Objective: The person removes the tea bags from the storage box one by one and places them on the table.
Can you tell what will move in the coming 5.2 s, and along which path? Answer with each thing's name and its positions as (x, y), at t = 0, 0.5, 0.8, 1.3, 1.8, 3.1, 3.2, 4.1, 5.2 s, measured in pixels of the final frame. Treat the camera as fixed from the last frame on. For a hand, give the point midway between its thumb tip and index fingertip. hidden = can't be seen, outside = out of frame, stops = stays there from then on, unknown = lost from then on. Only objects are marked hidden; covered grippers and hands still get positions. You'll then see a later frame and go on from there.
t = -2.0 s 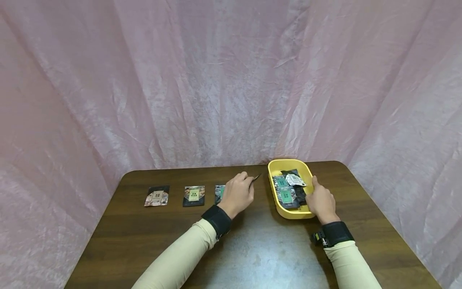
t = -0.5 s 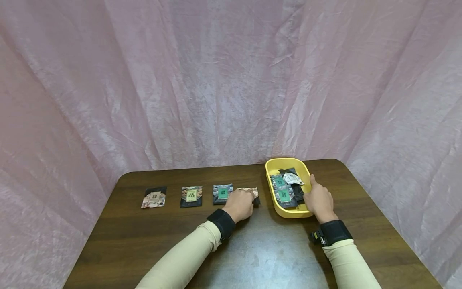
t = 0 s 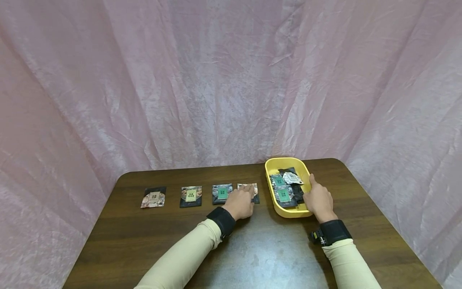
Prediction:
left hand: (252, 194) (251, 194) (253, 194) (265, 185) (278, 186) (282, 202) (283, 202) (284, 196) (284, 190)

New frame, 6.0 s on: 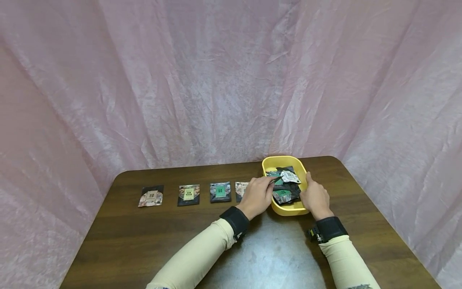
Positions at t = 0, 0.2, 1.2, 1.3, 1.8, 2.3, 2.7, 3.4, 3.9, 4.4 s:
green and black tea bag: (275, 180) (264, 181) (188, 205) (181, 208) (159, 221) (147, 222) (149, 222) (150, 221) (147, 223) (147, 223)
left hand: (273, 180) (261, 182) (181, 207) (174, 210) (152, 225) (144, 226) (151, 225) (152, 223) (194, 203) (250, 192)

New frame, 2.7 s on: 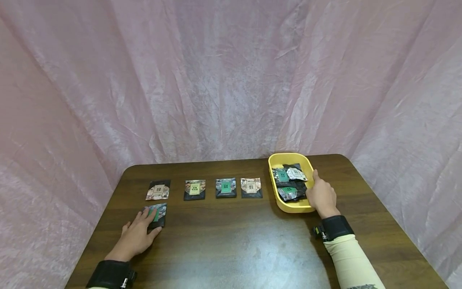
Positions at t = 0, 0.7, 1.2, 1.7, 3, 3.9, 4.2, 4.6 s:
left hand: (158, 218) (159, 217) (200, 199) (255, 189) (289, 193) stops

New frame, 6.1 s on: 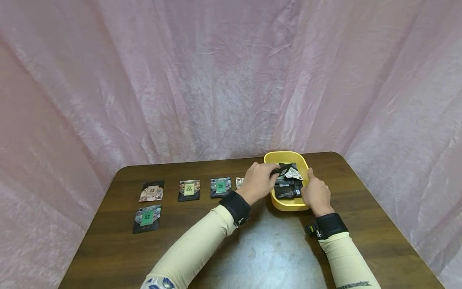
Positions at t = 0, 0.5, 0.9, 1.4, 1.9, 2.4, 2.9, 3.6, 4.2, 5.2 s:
green and black tea bag: (282, 169) (241, 179) (216, 193) (199, 209) (192, 213) (188, 215) stops
left hand: (276, 171) (237, 180) (212, 195) (196, 211) (192, 217) (192, 218) (195, 220) (210, 213) (253, 195) (284, 185)

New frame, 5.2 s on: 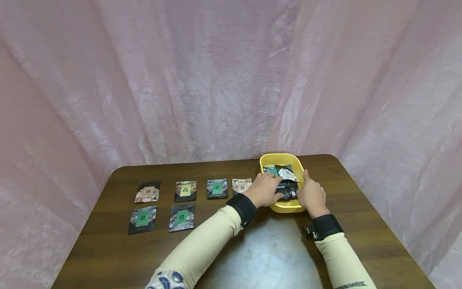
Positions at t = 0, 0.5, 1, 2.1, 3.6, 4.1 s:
white and black tea bag: (287, 173) (287, 173) (289, 173) (291, 180) (282, 176) (267, 180)
left hand: (280, 186) (284, 180) (285, 180) (286, 180) (278, 177) (262, 181)

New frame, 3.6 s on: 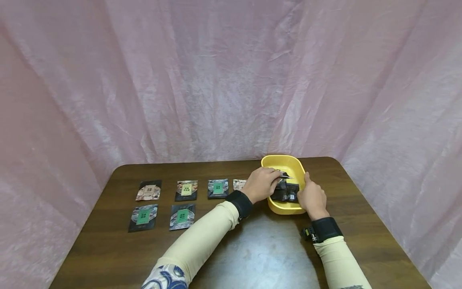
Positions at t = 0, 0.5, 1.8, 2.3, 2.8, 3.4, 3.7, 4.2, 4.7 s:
white and black tea bag: (284, 177) (270, 181) (225, 212) (219, 214) (218, 215) (219, 215) (218, 209) stops
left hand: (279, 178) (263, 182) (218, 213) (215, 218) (218, 224) (221, 219) (229, 212) (256, 202) (275, 195)

